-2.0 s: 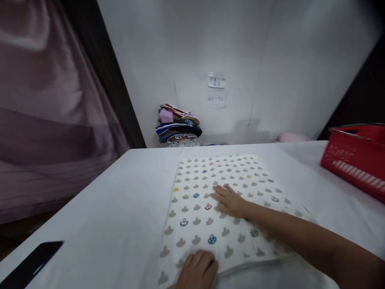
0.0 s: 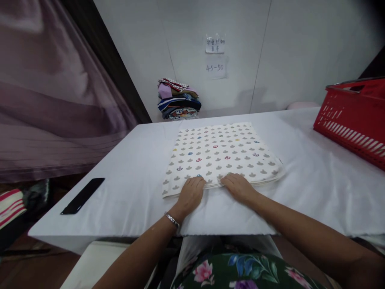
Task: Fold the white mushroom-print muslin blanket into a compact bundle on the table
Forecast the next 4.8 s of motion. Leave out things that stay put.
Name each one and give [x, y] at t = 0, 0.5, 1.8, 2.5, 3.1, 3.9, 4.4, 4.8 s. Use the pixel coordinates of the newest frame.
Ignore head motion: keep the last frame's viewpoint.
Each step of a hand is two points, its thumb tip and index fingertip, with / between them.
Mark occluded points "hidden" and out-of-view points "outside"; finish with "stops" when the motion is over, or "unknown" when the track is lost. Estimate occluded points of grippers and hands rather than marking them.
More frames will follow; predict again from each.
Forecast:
white mushroom-print muslin blanket: [217, 153] [218, 153] [218, 157] [218, 156] [217, 154] [208, 153] stops
left hand: [200, 188]/[206, 184] [205, 187]/[207, 189] [169, 200]/[168, 194] [155, 201]/[157, 194] [169, 194]/[175, 186] [190, 193]/[190, 181] [209, 186]/[209, 177] [274, 179]/[272, 169]
right hand: [225, 184]/[221, 183] [226, 183]/[223, 183] [210, 191]/[207, 190] [208, 193]/[204, 195] [205, 193]/[201, 193] [289, 171]/[287, 166] [276, 163]/[275, 171] [280, 167]/[274, 172]

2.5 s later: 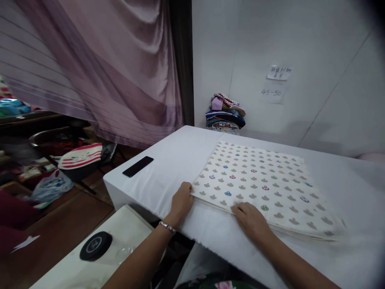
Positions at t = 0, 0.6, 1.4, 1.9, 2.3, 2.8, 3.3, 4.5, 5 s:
white mushroom-print muslin blanket: [259, 180] [257, 177] [247, 172] stops
left hand: [188, 195]/[192, 190] [203, 195]/[209, 191] [218, 203]/[220, 192] [242, 206]/[242, 197] [334, 241]/[333, 226] [319, 221]/[320, 222] [325, 218]/[322, 225] [333, 224]/[334, 226] [340, 230]/[331, 230]
right hand: [239, 213]/[233, 213] [235, 212]/[231, 210] [362, 242]/[358, 233] [339, 221]/[336, 231] [346, 229]/[335, 232] [334, 213]/[324, 219] [335, 217]/[329, 223] [343, 228]/[335, 223] [344, 229]/[349, 216]

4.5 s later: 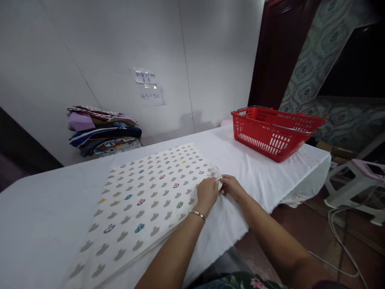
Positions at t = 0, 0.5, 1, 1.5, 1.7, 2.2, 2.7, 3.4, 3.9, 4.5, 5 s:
left hand: [216, 182]/[218, 182] [219, 183]/[218, 186] [218, 183]/[217, 186] [218, 182]/[218, 186] [218, 183]/[218, 185] [216, 183]/[217, 182] [218, 182]/[219, 182] [220, 182]/[220, 177] [221, 187]/[223, 182] [212, 200]/[217, 197] [210, 200]/[207, 192]
right hand: [220, 181]/[217, 180] [221, 180]/[221, 169] [222, 179]/[222, 167] [223, 179]/[221, 167] [223, 179]/[221, 167] [222, 179]/[221, 167] [222, 177]/[221, 168] [223, 176]/[222, 167] [221, 176]/[222, 168] [226, 182]/[224, 171] [228, 186]/[225, 186]

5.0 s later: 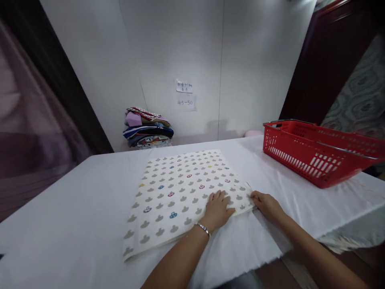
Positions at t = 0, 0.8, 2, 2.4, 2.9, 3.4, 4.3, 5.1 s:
left hand: [235, 209]/[233, 200] [251, 221]/[245, 202] [157, 193]/[152, 187] [167, 166]/[164, 162] unknown
right hand: [255, 199]/[251, 199] [230, 197]/[227, 185] [229, 191]/[228, 181] [203, 162]/[204, 158] [207, 156]/[210, 153] [210, 155]/[213, 152] [252, 214]/[242, 202] [253, 208]/[243, 200]

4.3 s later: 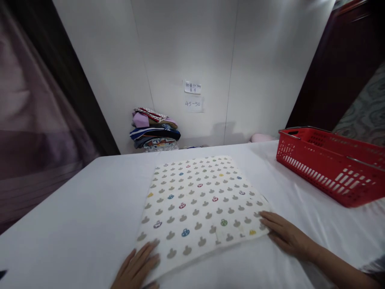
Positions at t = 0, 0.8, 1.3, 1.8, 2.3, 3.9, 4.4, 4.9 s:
white mushroom-print muslin blanket: [199, 197] [201, 197] [201, 199] [207, 225] [203, 201] [197, 199] [203, 197] [208, 198]
left hand: [151, 281]/[158, 256] [138, 283]/[152, 263] [136, 287]/[151, 272] [124, 270]/[132, 273] [155, 183]/[158, 184] [157, 184]/[147, 185] [146, 210]/[137, 209] [150, 226]/[142, 221]
right hand: [273, 235]/[261, 220] [271, 226]/[260, 216] [276, 228]/[266, 223] [287, 215]/[278, 214] [238, 170]/[233, 169] [237, 170]/[239, 170] [249, 184]/[252, 182] [254, 186]/[255, 182]

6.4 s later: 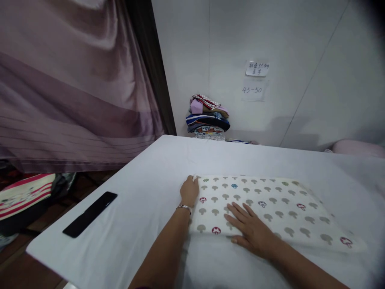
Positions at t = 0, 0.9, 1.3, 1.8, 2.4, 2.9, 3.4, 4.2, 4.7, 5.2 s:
left hand: [196, 180]/[194, 180] [196, 179]/[195, 181] [197, 178]/[194, 181] [197, 178]/[194, 180] [196, 178]/[194, 178] [199, 177]/[198, 176] [197, 176]/[196, 178] [217, 186]/[212, 175] stops
right hand: [235, 241]/[225, 217] [234, 241]/[225, 217] [234, 241]/[226, 216] [206, 238]/[201, 214] [198, 234]/[197, 229] [236, 190]/[229, 184] [231, 189]/[230, 179] [267, 184]/[267, 176] [277, 181]/[277, 174] [286, 184]/[288, 176]

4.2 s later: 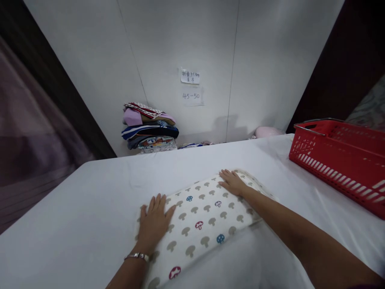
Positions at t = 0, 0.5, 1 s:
right hand: [219, 183]/[218, 174] [226, 176]/[226, 169] [232, 176]/[233, 168]

